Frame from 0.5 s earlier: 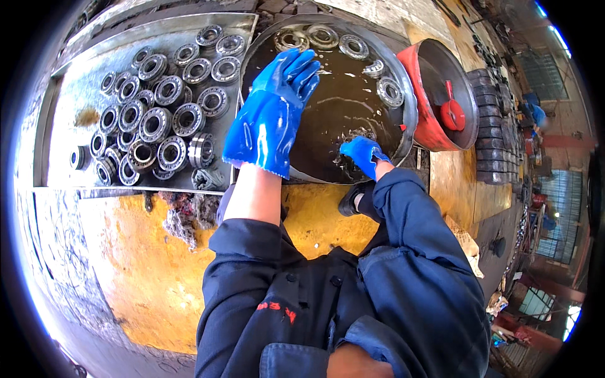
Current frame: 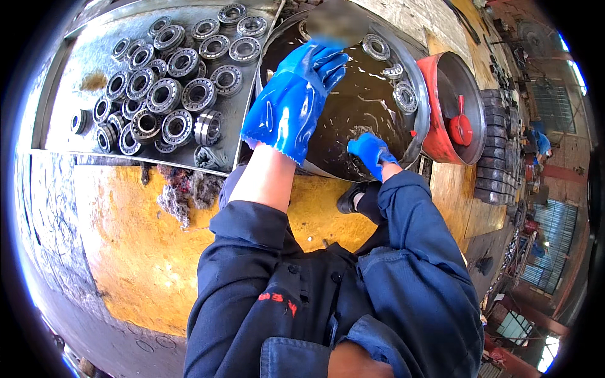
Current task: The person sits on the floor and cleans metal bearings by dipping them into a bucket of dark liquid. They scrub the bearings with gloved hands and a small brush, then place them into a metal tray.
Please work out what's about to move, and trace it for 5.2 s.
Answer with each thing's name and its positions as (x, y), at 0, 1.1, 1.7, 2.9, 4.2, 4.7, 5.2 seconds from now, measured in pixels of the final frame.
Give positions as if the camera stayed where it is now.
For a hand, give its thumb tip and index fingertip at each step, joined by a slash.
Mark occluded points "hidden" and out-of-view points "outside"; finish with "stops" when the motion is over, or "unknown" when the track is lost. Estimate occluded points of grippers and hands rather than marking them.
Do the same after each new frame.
metal bearing: (357, 158) (360, 149) (352, 147) (350, 145) (351, 155) (343, 146) (355, 157)
left hand: (308, 43)/(328, 40) (312, 52)/(330, 43) (306, 51)/(324, 44) (300, 44)/(312, 43) (308, 47)/(319, 46) (286, 39)/(304, 35) (305, 43)/(323, 42)
right hand: (349, 148)/(354, 144) (357, 159)/(361, 151) (358, 157)/(358, 150) (348, 151)/(348, 150) (347, 153)/(347, 152) (350, 142)/(352, 144) (353, 150)/(357, 148)

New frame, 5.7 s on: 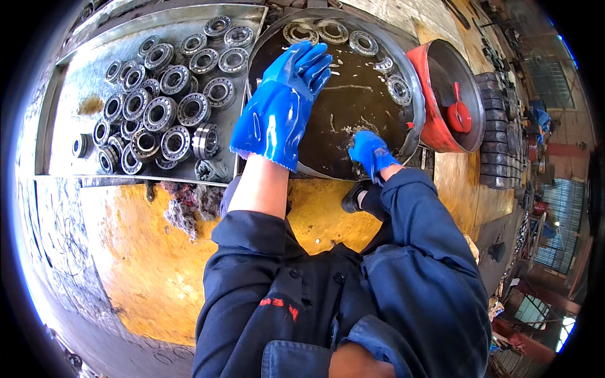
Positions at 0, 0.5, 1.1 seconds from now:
metal bearing: (357, 157) (357, 155) (350, 144)

